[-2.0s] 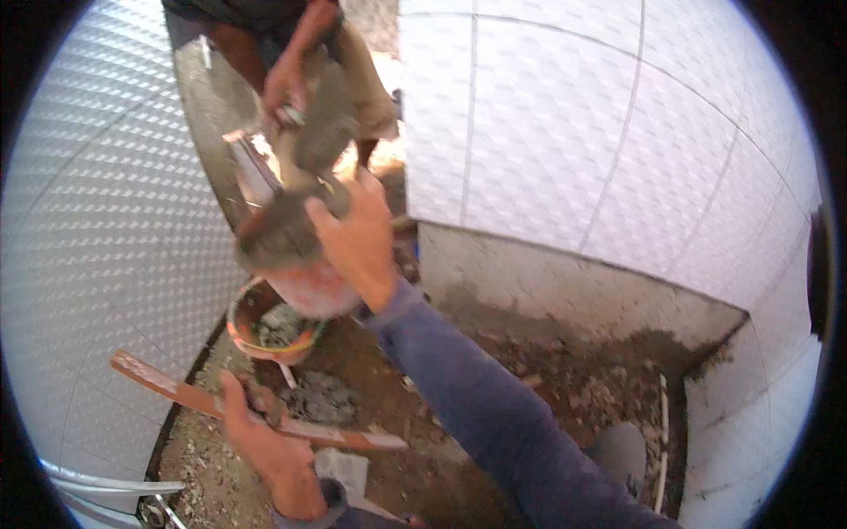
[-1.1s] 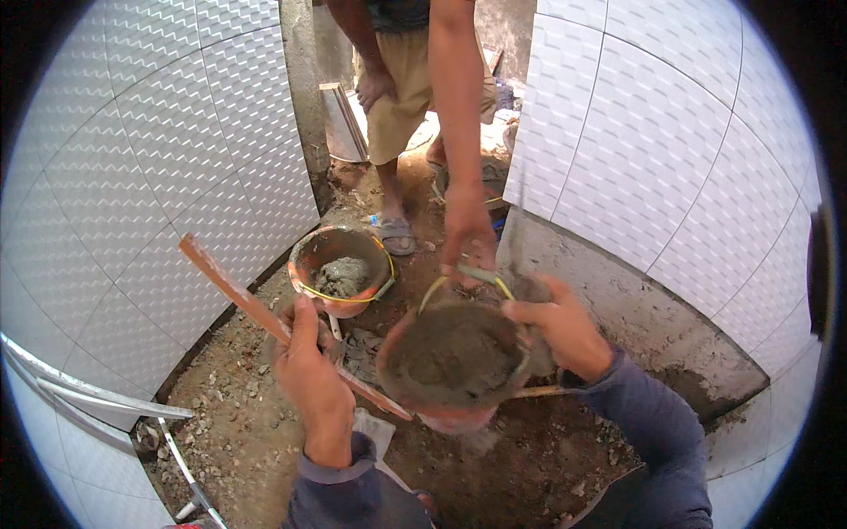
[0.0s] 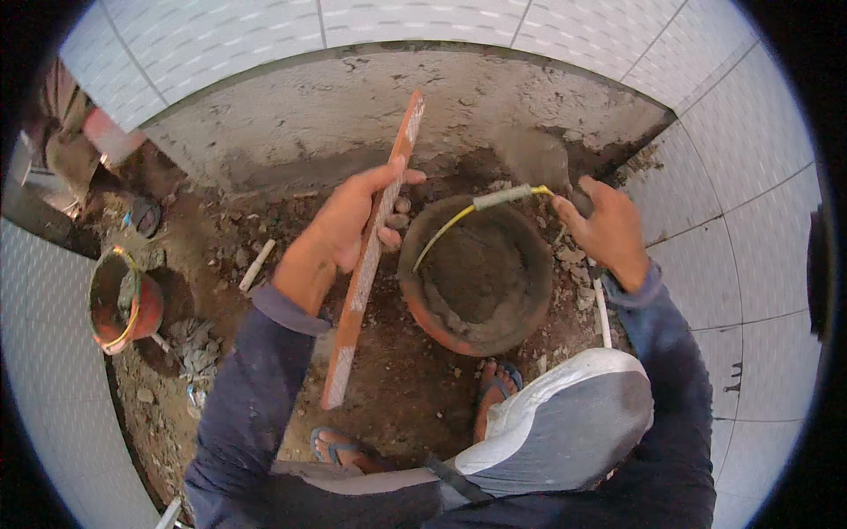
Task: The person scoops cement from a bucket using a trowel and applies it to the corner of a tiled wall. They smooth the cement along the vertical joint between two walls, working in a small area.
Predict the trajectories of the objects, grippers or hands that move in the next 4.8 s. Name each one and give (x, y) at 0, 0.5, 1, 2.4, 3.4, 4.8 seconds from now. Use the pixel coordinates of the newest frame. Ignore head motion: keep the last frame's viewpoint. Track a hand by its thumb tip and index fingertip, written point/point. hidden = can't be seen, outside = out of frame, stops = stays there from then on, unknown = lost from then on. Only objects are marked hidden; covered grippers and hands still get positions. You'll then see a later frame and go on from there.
orange cement bucket with yellow handle: (476, 278) (493, 259) (493, 259) (493, 259) (493, 259) (479, 267)
pointed steel trowel: (545, 169) (552, 223) (571, 231) (522, 244) (541, 215) (525, 247)
long narrow tile strip: (372, 245) (510, 258) (380, 235) (425, 200) (392, 263) (380, 251)
left hand: (398, 157)/(421, 182) (513, 252)/(524, 271) (362, 141)/(390, 138) (444, 178)/(434, 166) (376, 188)/(397, 180) (387, 175)/(407, 184)
right hand: (558, 201)/(577, 191) (591, 240)/(602, 232) (600, 254)/(609, 243) (546, 265)/(550, 251) (536, 215)/(537, 204) (491, 170)/(503, 168)

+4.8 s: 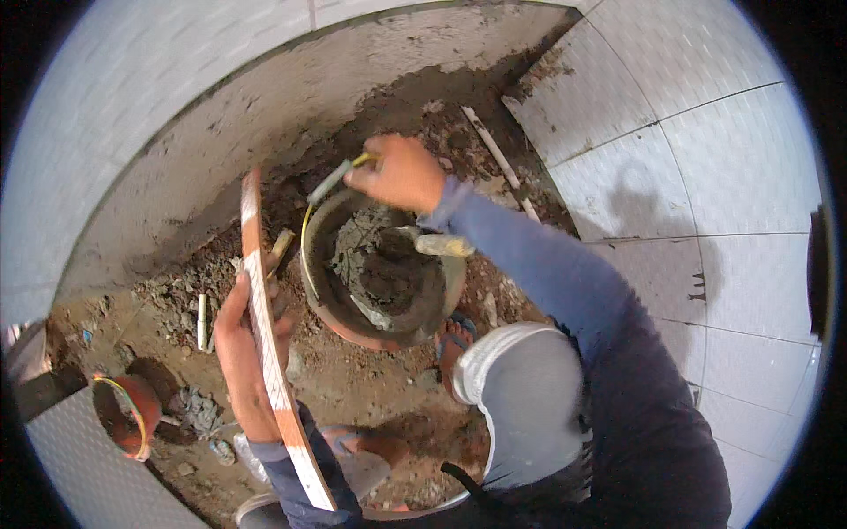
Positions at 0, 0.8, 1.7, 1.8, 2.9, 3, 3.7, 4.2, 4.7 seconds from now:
orange cement bucket with yellow handle: (381, 268) (510, 281) (577, 314) (568, 316) stops
pointed steel trowel: (417, 243) (572, 278) (591, 350) (591, 350) (603, 348) (589, 344) (583, 355) (601, 348) (574, 342)
long narrow tile strip: (269, 346) outside (549, 300) (551, 296) (536, 235) (540, 243) (545, 250) (538, 253) (541, 260)
left hand: (240, 274)/(265, 261) (434, 496)/(483, 492) (569, 260)/(551, 280) (572, 255)/(552, 275) (574, 222)/(566, 235) (576, 227)/(567, 242) (584, 238)/(575, 256) (577, 241)/(568, 257) (581, 247)/(573, 263)
right hand: (352, 179)/(370, 162) (555, 294)/(559, 298) (629, 322)/(641, 318) (612, 333)/(624, 329) (582, 358)/(584, 362) (571, 361)/(571, 367) (569, 367)/(572, 375) (582, 369)/(586, 374) (563, 360)/(559, 368)

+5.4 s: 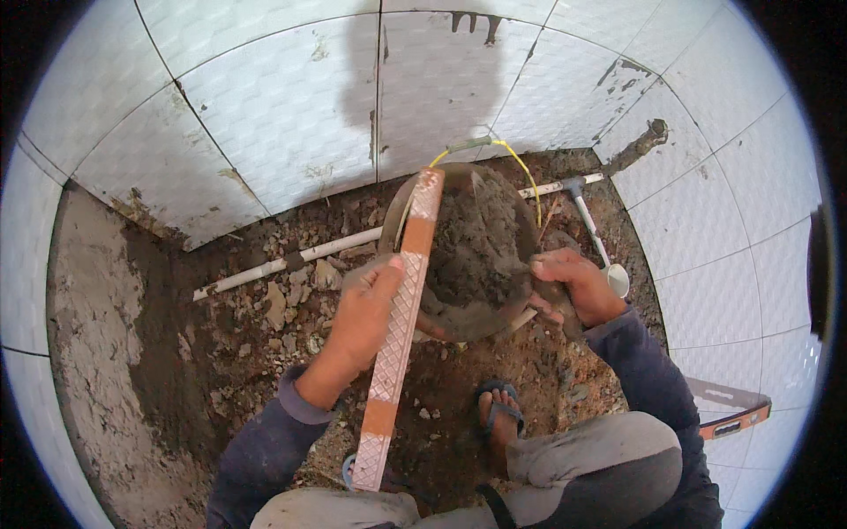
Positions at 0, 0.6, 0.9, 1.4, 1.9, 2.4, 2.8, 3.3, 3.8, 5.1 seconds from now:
pointed steel trowel: (510, 245) (520, 215) (507, 219) (511, 233) (539, 214) (489, 269) (486, 274) (467, 286) (498, 206) (517, 215)
long narrow tile strip: (398, 327) (402, 336) (430, 346) (387, 329) (400, 342) (396, 320) (380, 324) (394, 334) (433, 352) (396, 332)
left hand: (399, 263)/(419, 280) (404, 265)/(414, 284) (442, 260)/(455, 283) (406, 259)/(401, 264) (420, 270)/(418, 279) (402, 236)/(415, 260) (387, 240)/(397, 263) (400, 261)/(413, 270) (445, 251)/(458, 286) (403, 259)/(413, 284)
right hand: (540, 267)/(535, 292) (538, 280)/(535, 275) (496, 270)/(506, 254) (533, 277)/(537, 253) (543, 261)/(554, 244) (488, 316)/(499, 296) (503, 317)/(503, 296) (510, 306)/(488, 335) (468, 267)/(479, 242) (506, 268)/(514, 256)

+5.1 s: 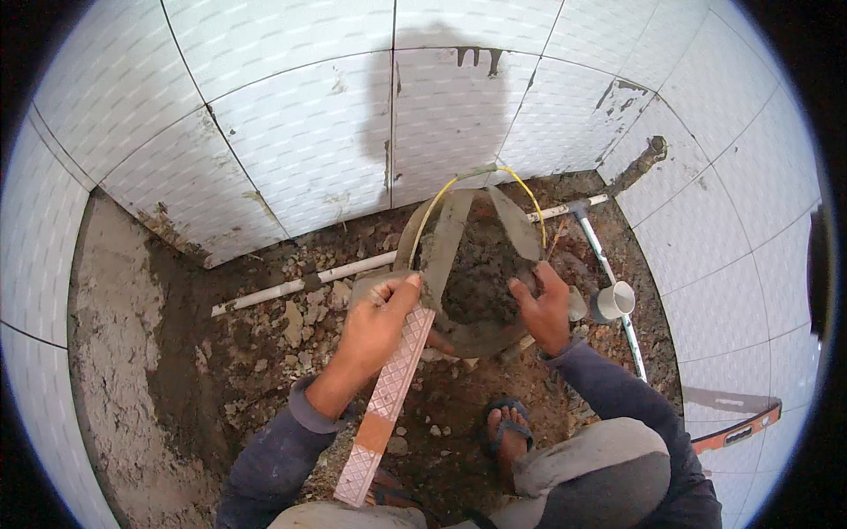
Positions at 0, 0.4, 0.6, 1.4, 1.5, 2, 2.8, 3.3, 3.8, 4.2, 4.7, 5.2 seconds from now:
pointed steel trowel: (519, 235) (477, 327) (524, 251) (531, 252) (517, 262) (523, 268) (449, 322) (440, 328) (433, 362) (437, 283) (448, 345) (458, 286)
long narrow tile strip: (408, 344) (380, 335) (367, 335) (370, 339) (376, 338) (374, 337) (374, 337) (369, 339) (365, 338) (388, 349) (376, 347) (378, 343)
left hand: (415, 277)/(424, 300) (373, 254)/(386, 278) (361, 262)/(375, 276) (366, 266)/(382, 271) (366, 265)/(382, 271) (364, 260)/(379, 263) (361, 255)/(370, 246) (354, 251)/(372, 251) (350, 246)/(369, 254) (371, 256)/(392, 258) (366, 254)/(392, 263) (373, 272)/(388, 279)
right hand: (511, 287)/(518, 275) (507, 352)/(504, 332) (548, 274)/(556, 266) (536, 275)/(549, 269) (532, 287)/(544, 278) (548, 283)/(556, 295) (471, 342)/(467, 323) (458, 351)/(455, 331) (457, 368)/(447, 348) (451, 313)/(447, 288) (465, 370)/(459, 349) (503, 312)/(518, 326)

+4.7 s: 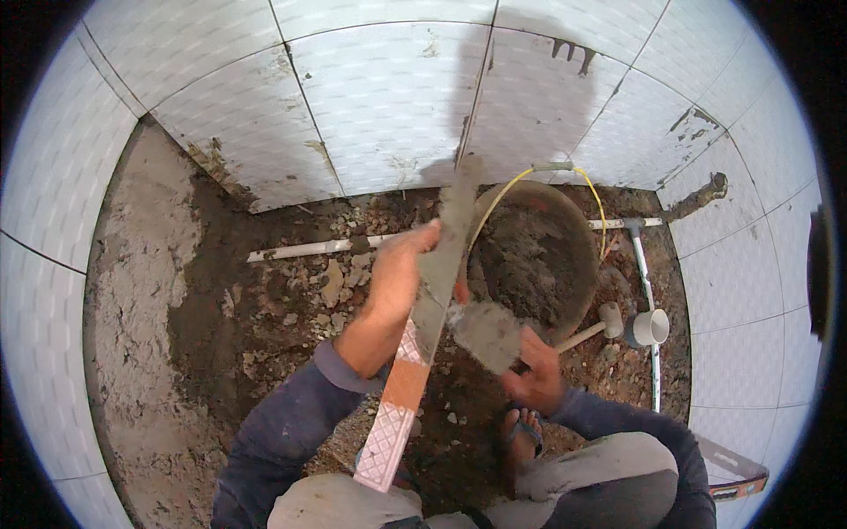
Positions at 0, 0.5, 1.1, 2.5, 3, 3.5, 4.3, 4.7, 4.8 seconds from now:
pointed steel trowel: (491, 336) (515, 278) (564, 258) (471, 334) (510, 343) (558, 257) (446, 305) (429, 350) (440, 372)
long narrow tile strip: (423, 324) (427, 320) (414, 312) (401, 294) (365, 287) (357, 289) (387, 291) (377, 289) (374, 288)
left hand: (433, 226)/(457, 240) (436, 245)/(449, 256) (419, 236)/(433, 247) (388, 201)/(397, 198) (348, 209)/(357, 199) (349, 211)/(357, 208) (366, 213)/(371, 197) (350, 208)/(355, 196) (346, 214)/(351, 198)
right hand: (502, 365)/(501, 342) (556, 313)/(565, 331) (578, 283)/(584, 284) (489, 366)/(483, 339) (543, 358)/(543, 344) (575, 285)/(578, 279) (484, 359)/(481, 340) (461, 373)/(458, 352) (473, 383)/(468, 361)

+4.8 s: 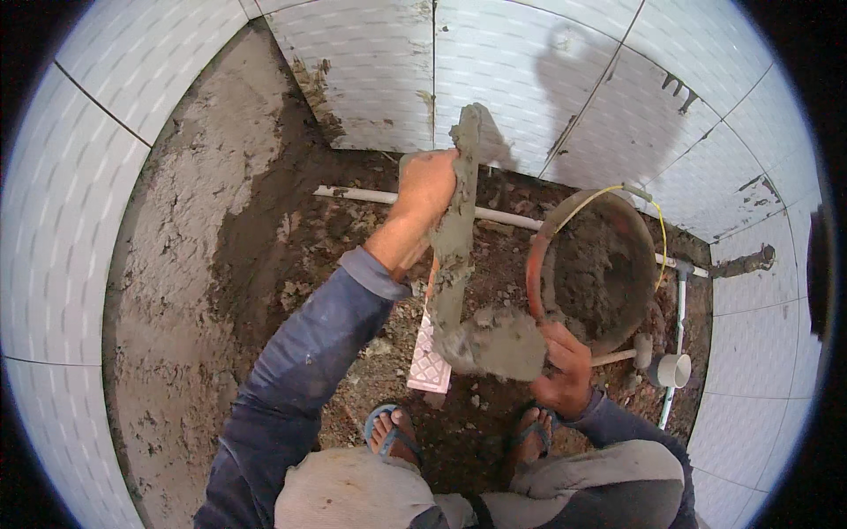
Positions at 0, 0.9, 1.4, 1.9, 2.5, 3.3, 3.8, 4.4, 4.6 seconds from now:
pointed steel trowel: (499, 345) (615, 307) (622, 290) (582, 276) (554, 322) (486, 357) (572, 210) (611, 243) (639, 181)
long narrow tile strip: (454, 247) (421, 246) (450, 261) (474, 283) (476, 282) (469, 254) (486, 282) (510, 310) (528, 326)
left hand: (450, 167)/(455, 156) (409, 168)/(413, 172) (427, 186)/(437, 175) (479, 196)/(487, 186) (496, 207)/(493, 181) (482, 176)/(479, 159) (506, 188)/(510, 200) (540, 229)/(540, 248) (567, 246)/(567, 272)
right hand: (527, 364)/(530, 341) (613, 336)/(629, 318) (636, 305)/(643, 298) (593, 330)/(596, 320) (553, 348)/(562, 325) (500, 380)/(503, 355) (605, 262)/(571, 275) (621, 292)/(603, 290) (601, 250)/(612, 233)

